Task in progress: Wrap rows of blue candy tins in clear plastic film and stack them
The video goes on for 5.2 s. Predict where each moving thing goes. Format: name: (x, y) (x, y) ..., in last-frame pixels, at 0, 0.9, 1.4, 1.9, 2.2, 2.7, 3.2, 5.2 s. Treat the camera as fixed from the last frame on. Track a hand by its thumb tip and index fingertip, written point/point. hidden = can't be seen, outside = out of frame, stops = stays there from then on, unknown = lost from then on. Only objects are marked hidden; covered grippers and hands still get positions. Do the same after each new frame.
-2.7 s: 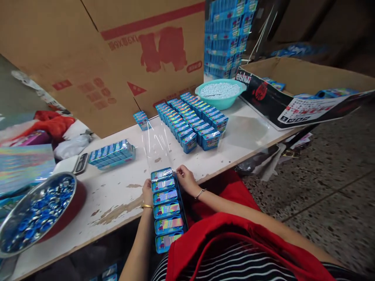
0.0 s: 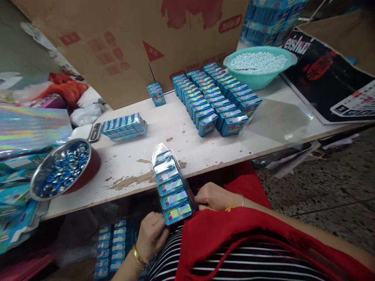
tray of blue candy tins: (172, 189) (159, 161) (164, 153) (166, 151) (166, 151) (164, 149) (164, 151) (107, 103)
clear plastic film sleeve: (170, 181) (158, 159) (164, 151) (165, 149) (166, 150) (164, 147) (164, 149) (107, 101)
left hand: (165, 222)/(166, 230) (135, 161)/(129, 156) (136, 157)/(137, 156) (139, 158)/(138, 156) (140, 157)/(140, 155) (138, 155)/(137, 155) (137, 150)/(136, 155) outside
right hand: (200, 203)/(205, 206) (179, 164)/(185, 173) (189, 145)/(192, 150) (191, 138)/(192, 143) (191, 138)/(192, 142) (191, 135)/(193, 139) (188, 134)/(195, 144) (142, 167)/(150, 169)

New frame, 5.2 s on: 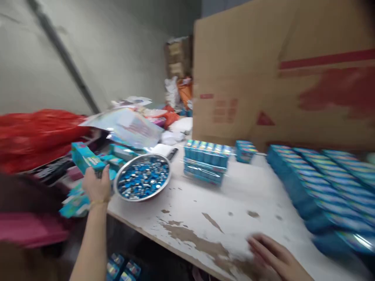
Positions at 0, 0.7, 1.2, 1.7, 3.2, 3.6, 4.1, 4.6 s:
blue cardboard tray: (87, 159) outside outside outside outside outside outside outside
bunch of blue candy tins: (334, 226) (334, 226) (353, 207) outside outside stops
left hand: (110, 170)/(101, 178) outside/(368, 191) (359, 229)/(359, 188) outside/(372, 218) outside outside outside outside
right hand: (246, 237)/(239, 237) outside outside outside/(368, 268) outside/(373, 265) outside outside/(366, 261) outside

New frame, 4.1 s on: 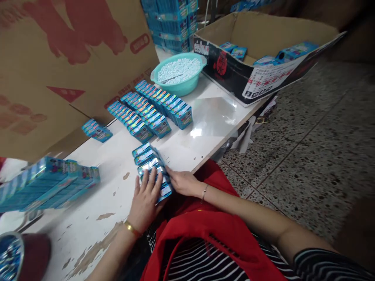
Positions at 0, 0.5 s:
blue cardboard tray: (161, 176) (143, 175)
bunch of blue candy tins: (158, 184) (138, 180)
left hand: (163, 197)/(162, 174) (161, 183)/(156, 163)
right hand: (169, 179)/(164, 166) (192, 146)/(194, 134)

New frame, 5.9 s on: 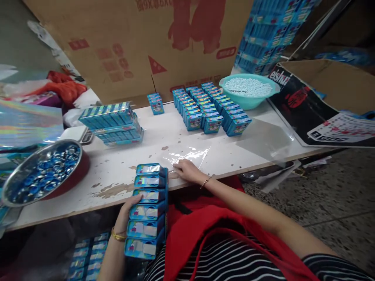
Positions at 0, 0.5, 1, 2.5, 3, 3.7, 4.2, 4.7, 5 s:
blue cardboard tray: (157, 211) (166, 195) (172, 176) hidden (174, 155) (168, 176) stops
bunch of blue candy tins: (150, 182) (173, 171) (180, 158) hidden (174, 152) (176, 158) stops
bunch of blue candy tins: (144, 230) (162, 211) (167, 189) hidden hidden (162, 185) stops
clear plastic film sleeve: (190, 158) (188, 148) (196, 138) hidden (180, 138) (185, 140) (185, 138) (188, 137) (186, 140)
left hand: (144, 196)/(148, 194) (168, 180)/(169, 174) (174, 163)/(175, 164) unknown
right hand: (177, 169)/(176, 172) (183, 158)/(179, 159) (191, 148)/(185, 147) unknown

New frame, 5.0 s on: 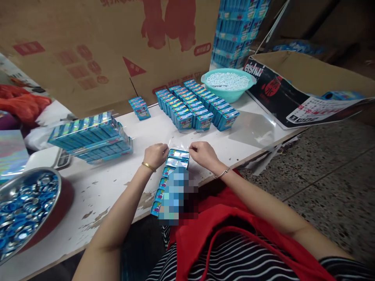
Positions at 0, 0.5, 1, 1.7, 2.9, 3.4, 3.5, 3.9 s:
blue cardboard tray: (172, 184) (172, 185) (172, 185) (172, 200) (163, 208) (172, 178) stops
bunch of blue candy tins: (176, 164) (176, 163) (176, 163) (169, 175) (143, 201) (158, 178) stops
bunch of blue candy tins: (167, 198) (169, 198) (168, 198) (171, 216) (178, 207) (184, 165) stops
clear plastic film sleeve: (183, 144) (183, 144) (182, 142) (169, 151) (163, 202) (170, 168) stops
left hand: (167, 150)/(166, 154) (165, 159)/(167, 159) (163, 165)/(162, 169) (155, 179)/(155, 187) (193, 229)/(194, 239) (125, 190)/(130, 184) (134, 190)/(149, 186) (147, 188)/(150, 182)
right hand: (192, 150)/(191, 154) (189, 161)/(189, 164) (189, 169)/(190, 172) (182, 178)/(183, 179) (193, 195)/(198, 199) (199, 159)/(204, 165) (198, 159)/(204, 167) (199, 156)/(206, 163)

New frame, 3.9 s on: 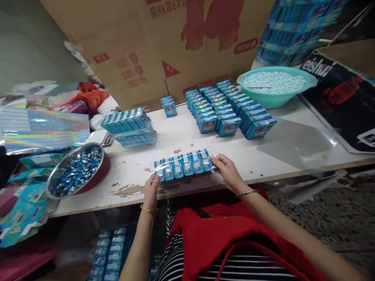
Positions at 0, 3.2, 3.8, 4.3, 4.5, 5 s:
blue cardboard tray: (184, 173) (121, 92) stops
bunch of blue candy tins: (169, 169) (125, 75) stops
bunch of blue candy tins: (197, 162) (127, 88) stops
clear plastic film sleeve: (183, 163) (122, 83) stops
blue cardboard tray: hidden outside (218, 168) (219, 163) (218, 162) (219, 171)
bunch of blue candy tins: (207, 122) (207, 122) (207, 122) (204, 114) (203, 119) (220, 146)
left hand: (158, 174)/(163, 171) outside (204, 132)/(204, 113) (206, 124)/(206, 104) (206, 122)/(199, 100) (224, 152)/(220, 121)

